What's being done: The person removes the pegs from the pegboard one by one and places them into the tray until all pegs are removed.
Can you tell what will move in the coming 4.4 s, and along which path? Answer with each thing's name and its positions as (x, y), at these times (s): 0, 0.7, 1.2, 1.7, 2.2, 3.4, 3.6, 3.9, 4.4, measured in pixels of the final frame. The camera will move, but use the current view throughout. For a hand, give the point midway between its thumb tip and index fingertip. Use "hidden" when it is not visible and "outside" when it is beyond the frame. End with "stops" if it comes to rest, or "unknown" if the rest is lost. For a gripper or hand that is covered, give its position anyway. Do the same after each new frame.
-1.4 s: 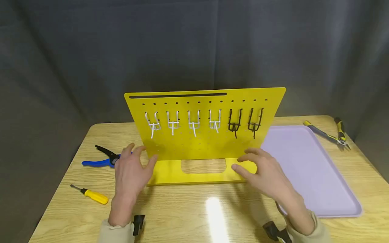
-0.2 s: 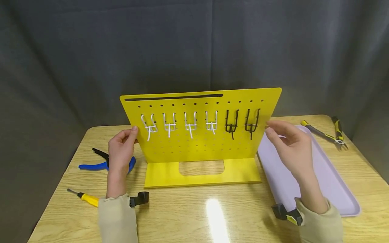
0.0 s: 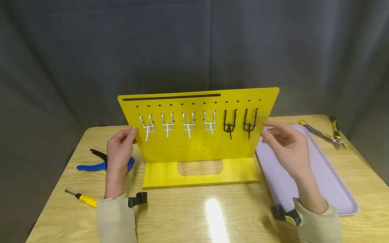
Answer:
black wire peg hook: (249, 124) (249, 124) (250, 123) (249, 124) (266, 127) (277, 134) (274, 136) (268, 139) (266, 142)
right hand: (260, 128) (244, 136) (244, 137) (248, 137) (269, 137) (279, 129) (276, 129) (269, 130) (267, 130)

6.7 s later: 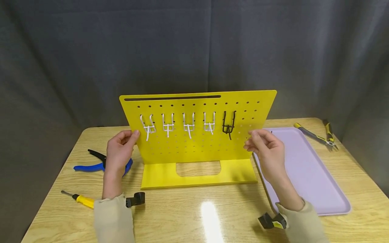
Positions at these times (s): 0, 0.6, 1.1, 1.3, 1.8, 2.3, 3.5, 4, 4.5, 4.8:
black wire peg hook: (228, 126) (229, 125) (229, 124) (229, 124) (229, 124) (230, 126) (256, 143) (287, 136) stops
right hand: (248, 134) (228, 135) (226, 136) (227, 135) (228, 136) (231, 136) (258, 148) (288, 141) (289, 134) (289, 132)

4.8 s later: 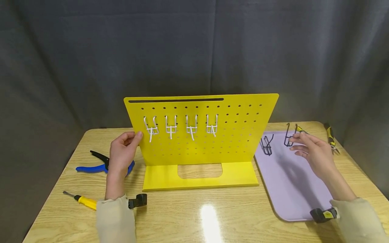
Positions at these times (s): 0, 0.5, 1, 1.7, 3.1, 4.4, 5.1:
black wire peg hook: (290, 137) (287, 142) (280, 146) stops
right hand: (290, 135) (288, 135) (281, 136) (279, 136) (231, 148) (210, 134) (216, 135)

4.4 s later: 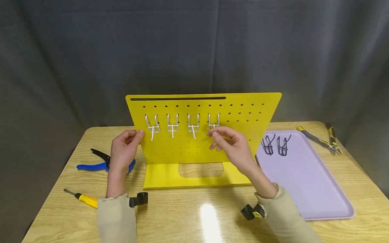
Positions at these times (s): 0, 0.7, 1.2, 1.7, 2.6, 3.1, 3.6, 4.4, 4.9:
white wire peg hook: (214, 124) (218, 124) (230, 130) (247, 137) (275, 156) (271, 165) stops
right hand: (211, 133) (218, 134) (231, 137) (250, 142) (278, 152) (270, 157) (267, 155) (274, 144) (258, 137)

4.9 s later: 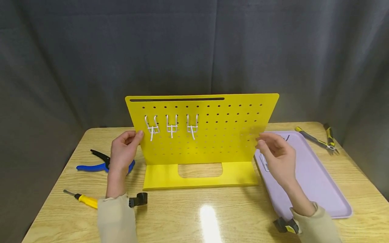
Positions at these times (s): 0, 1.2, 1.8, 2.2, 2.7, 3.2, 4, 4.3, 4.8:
white wire peg hook: (193, 127) (193, 127) (192, 126) (192, 127) (198, 133) (218, 140) (265, 145) (278, 150) (292, 155)
right hand: (257, 138) (194, 136) (191, 136) (190, 139) (196, 144) (218, 149) (266, 149) (278, 150) (290, 154)

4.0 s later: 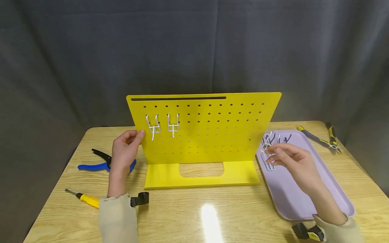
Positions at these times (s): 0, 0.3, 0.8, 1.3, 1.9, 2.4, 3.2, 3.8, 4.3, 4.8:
white wire peg hook: (267, 144) (280, 149) (295, 155) (291, 164) (286, 163) stops
right hand: (268, 148) (280, 149) (292, 154) (289, 159) (284, 155) (284, 152) (263, 139) (208, 140) (181, 137) (172, 135)

